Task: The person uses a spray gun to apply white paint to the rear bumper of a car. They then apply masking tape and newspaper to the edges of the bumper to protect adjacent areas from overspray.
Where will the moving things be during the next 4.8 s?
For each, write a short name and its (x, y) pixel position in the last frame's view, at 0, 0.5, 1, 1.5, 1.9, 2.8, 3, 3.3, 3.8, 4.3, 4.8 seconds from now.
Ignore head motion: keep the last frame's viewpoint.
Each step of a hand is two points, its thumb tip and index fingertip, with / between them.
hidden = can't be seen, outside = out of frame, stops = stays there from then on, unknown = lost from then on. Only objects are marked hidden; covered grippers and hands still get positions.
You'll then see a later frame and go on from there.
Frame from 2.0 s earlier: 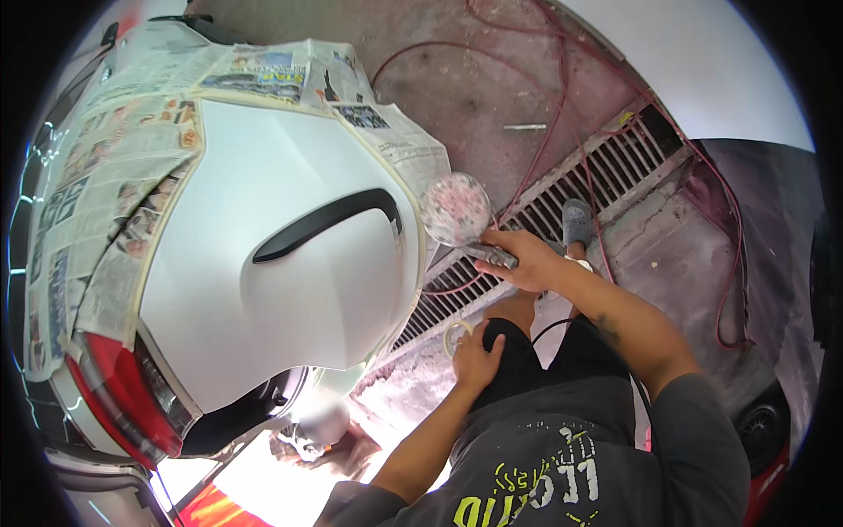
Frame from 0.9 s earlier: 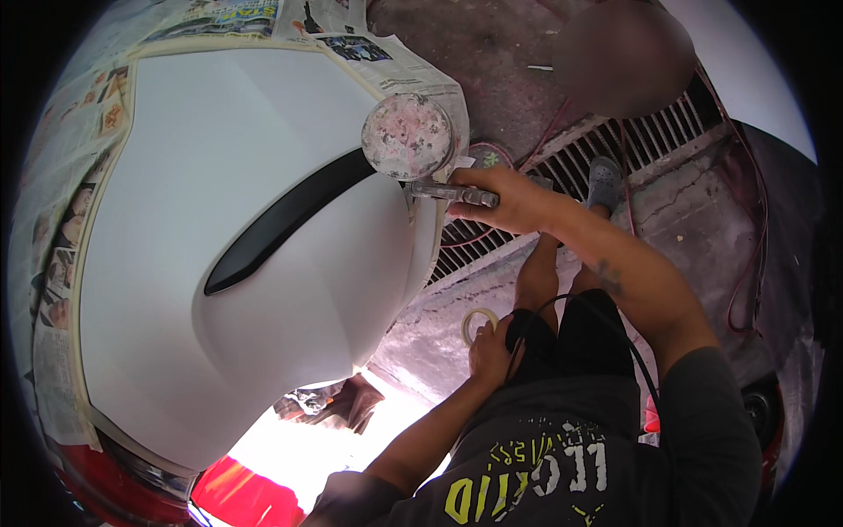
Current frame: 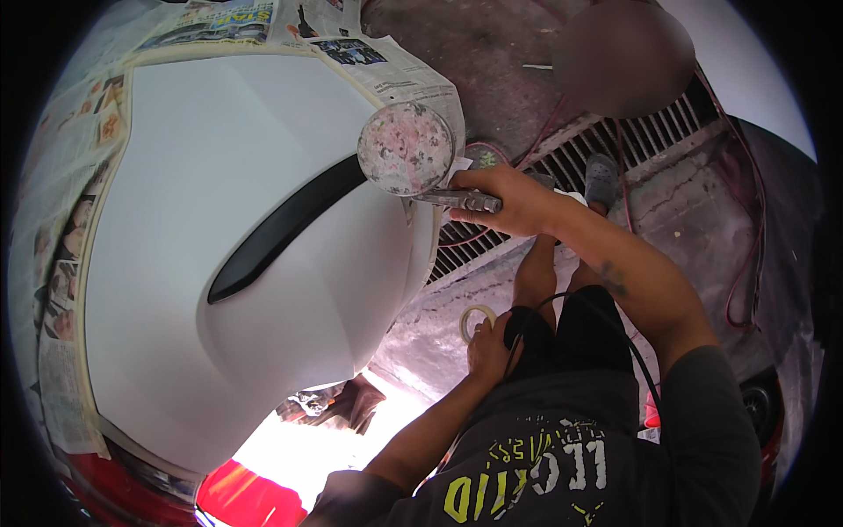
paint-spattered spray gun: (424, 175) (426, 188) (426, 196) (414, 163) (418, 163) (419, 129) (414, 122) (428, 187) (415, 184) (395, 160) (350, 188)
right hand: (453, 218)/(455, 203) (457, 223)/(457, 209) (457, 231)/(457, 214) (445, 207)/(447, 191) (446, 211)/(444, 190) (447, 172)/(450, 161) (442, 167)/(445, 156) (462, 223)/(460, 208) (454, 222)/(452, 206) (438, 204)/(442, 191) (403, 252)/(403, 231)

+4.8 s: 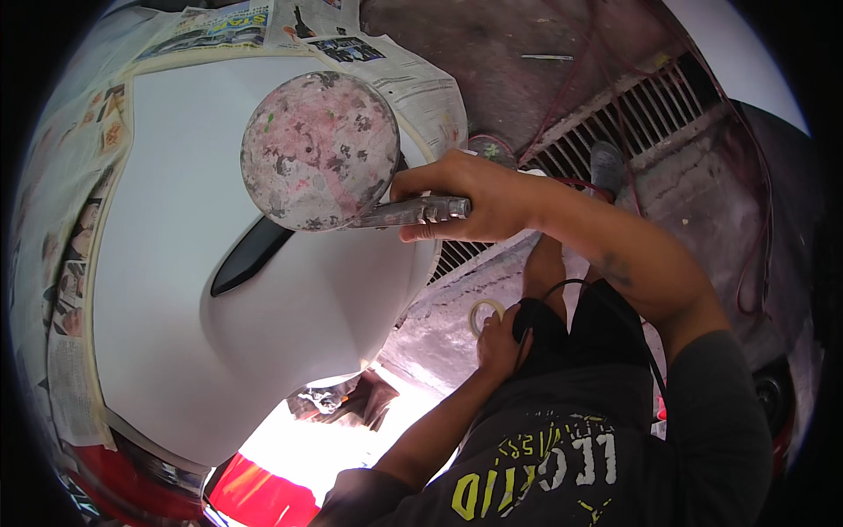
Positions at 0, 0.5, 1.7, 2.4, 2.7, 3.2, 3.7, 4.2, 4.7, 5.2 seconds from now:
paint-spattered spray gun: (349, 182) (270, 259) (397, 129) (376, 114) (378, 114) (410, 122) (457, 163) (558, 238) (501, 382) (374, 407)
roll of masking tape: (486, 318) (482, 314) hidden (490, 319) (489, 316) (494, 317) (518, 357) (520, 433) (522, 453) hidden
right hand: (404, 241)/(404, 221) (344, 309)/(344, 278) (432, 177)/(440, 171) (416, 160)/(419, 151) (418, 159)/(426, 152) (444, 159)/(450, 151) (479, 195)/(480, 181) (551, 279)/(543, 247) (512, 395)/(509, 380) (390, 412)/(384, 407)

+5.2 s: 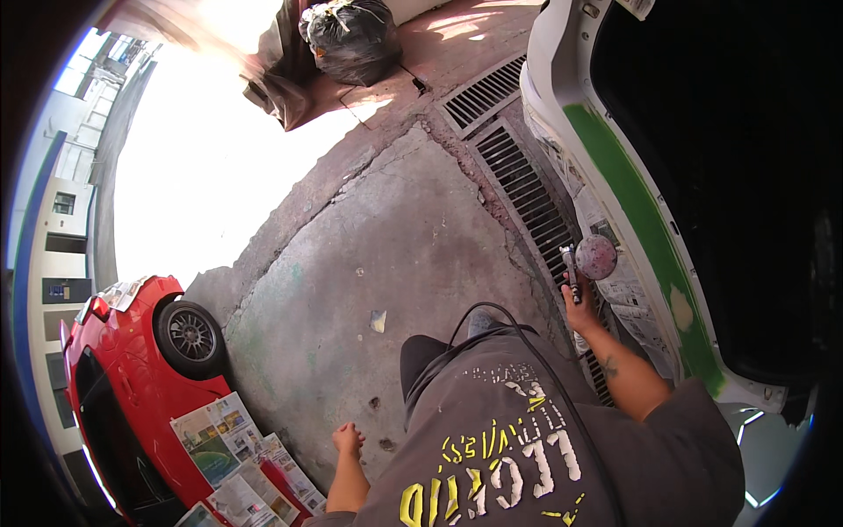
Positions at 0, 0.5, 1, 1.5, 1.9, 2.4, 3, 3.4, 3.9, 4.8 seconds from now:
paint-spattered spray gun: (582, 265) (532, 139) (505, 99) (513, 91) (511, 75) (517, 70) (509, 69) (512, 62) (513, 60) (491, 19)
roll of masking tape: hidden hidden hidden (380, 59) (375, 52) (377, 51) (378, 51) (377, 53) (378, 53) (397, 39)
red air hose: hidden hidden hidden (500, 135) (489, 103) (494, 98) (496, 96) (497, 90) (500, 87) (453, 129)
left hand: (352, 423)/(351, 423) (282, 259)/(281, 264) (336, 73)/(333, 75) (381, 72)/(384, 70) (375, 63)/(377, 64) (377, 62)/(379, 63) (378, 61)/(380, 63) (377, 63)/(379, 64) (377, 63)/(379, 64) (393, 48)/(395, 50)
right hand: (564, 287)/(569, 274) (498, 146)/(510, 143) (482, 94)/(486, 98) (499, 80)/(505, 87) (504, 66)/(509, 73) (509, 60)/(515, 69) (506, 61)/(511, 70) (508, 54)/(512, 62) (509, 51)/(513, 60) (479, 11)/(489, 18)

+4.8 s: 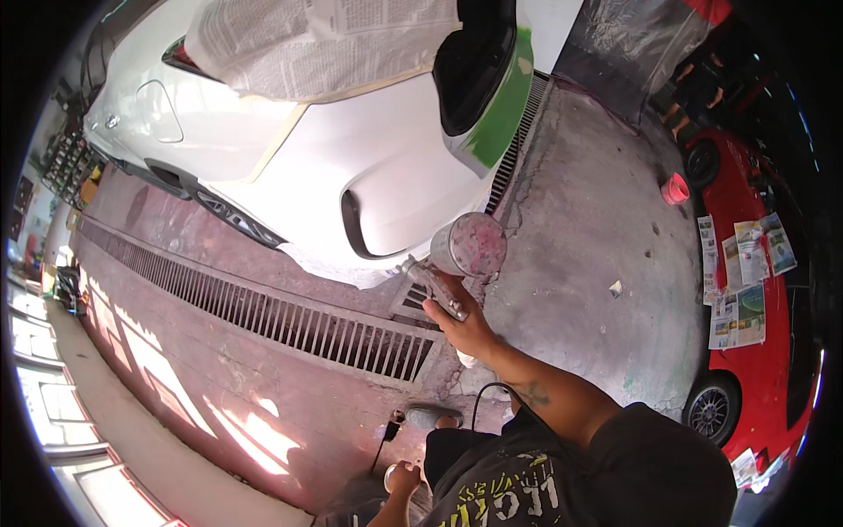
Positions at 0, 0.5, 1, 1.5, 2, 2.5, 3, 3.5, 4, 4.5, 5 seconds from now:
paint-spattered spray gun: (452, 267) (692, 327) (758, 354) (760, 303) (745, 238) (736, 200) (737, 185) (731, 189) (728, 185) (714, 181) (719, 173)
red air hose: (555, 260) (604, 255) (657, 242) (649, 191) (633, 156) (633, 131) (630, 102) (621, 135) (614, 165) (613, 162) (621, 137)
left hand: (418, 467)/(412, 466) (417, 419)/(413, 425) (556, 285)/(545, 282) (580, 190)/(574, 193) (612, 189)/(607, 192) (650, 156)/(644, 158) (631, 136)/(626, 138) (651, 159)/(650, 163) (671, 182)/(666, 188) (669, 210)/(667, 211) (659, 159)/(656, 162)
right hand: (429, 303)/(435, 281) (659, 341)/(662, 332) (750, 336)/(750, 339) (750, 295)/(748, 299) (734, 241)/(733, 246) (725, 204)/(725, 207) (727, 187)/(726, 191) (717, 190)/(717, 193) (709, 182)/(708, 186) stops

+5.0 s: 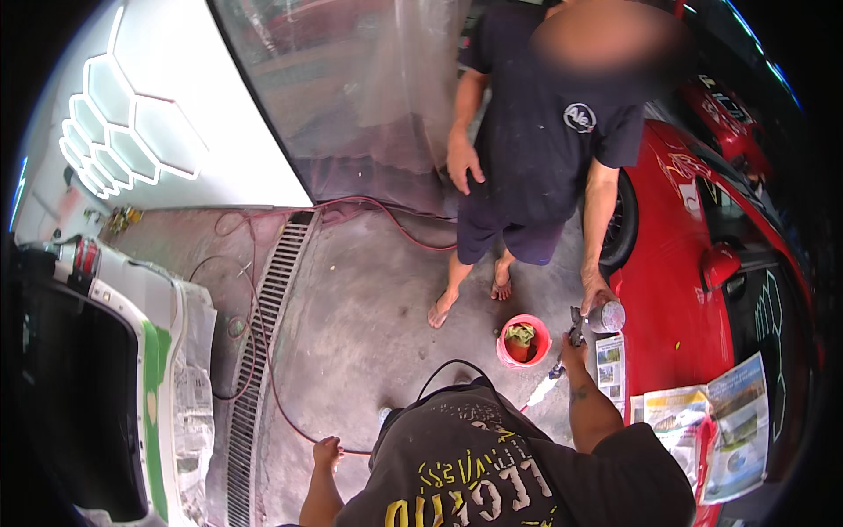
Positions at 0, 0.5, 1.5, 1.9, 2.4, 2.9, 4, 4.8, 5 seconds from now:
paint-spattered spray gun: (590, 321) (575, 308) (619, 347) (619, 347) (619, 347) (619, 347) (619, 347) (619, 347) hidden
roll of masking tape: hidden hidden hidden hidden outside outside outside (170, 399) (162, 368)
red air hose: (283, 412) (269, 395) (305, 456) stops
left hand: (337, 441)/(339, 440) (318, 442)/(320, 437) (296, 513)/(293, 504) (299, 515)/(293, 504) outside outside outside (152, 408)/(147, 398) (154, 386)/(142, 370)
right hand: (562, 334)/(566, 337) (547, 333)/(560, 328) (459, 500)/(469, 493) outside/(418, 520) outside outside outside (173, 422)/(173, 411) (164, 390)/(164, 379)

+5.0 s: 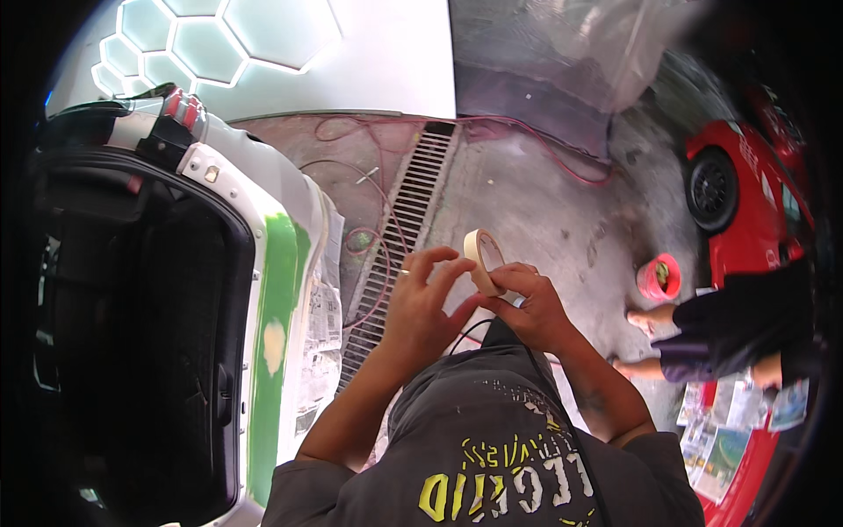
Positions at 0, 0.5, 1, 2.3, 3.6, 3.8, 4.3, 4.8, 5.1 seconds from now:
roll of masking tape: (485, 262) (511, 155) (495, 125) (345, 95) (324, 102) (322, 137) (301, 168) (310, 176) (311, 179)
short strip of masking tape: hidden hidden hidden (345, 104) (320, 148) (316, 151) (305, 177) (301, 182) (301, 183)
left hand: (475, 299)/(469, 264) (512, 174)/(496, 152) (487, 136)/(476, 124) (345, 110)/(346, 112) (326, 142)/(327, 148) (326, 143)/(320, 151) (323, 175)/(310, 175) (316, 184)/(304, 182) (317, 182)/(304, 183)
right hand: (484, 304)/(483, 283) (512, 183)/(505, 174) (506, 141)/(499, 138) (340, 98)/(329, 104) (324, 114)/(326, 117) (322, 146)/(328, 148) (306, 172)/(308, 173) (300, 180)/(302, 183) (297, 179)/(300, 183)

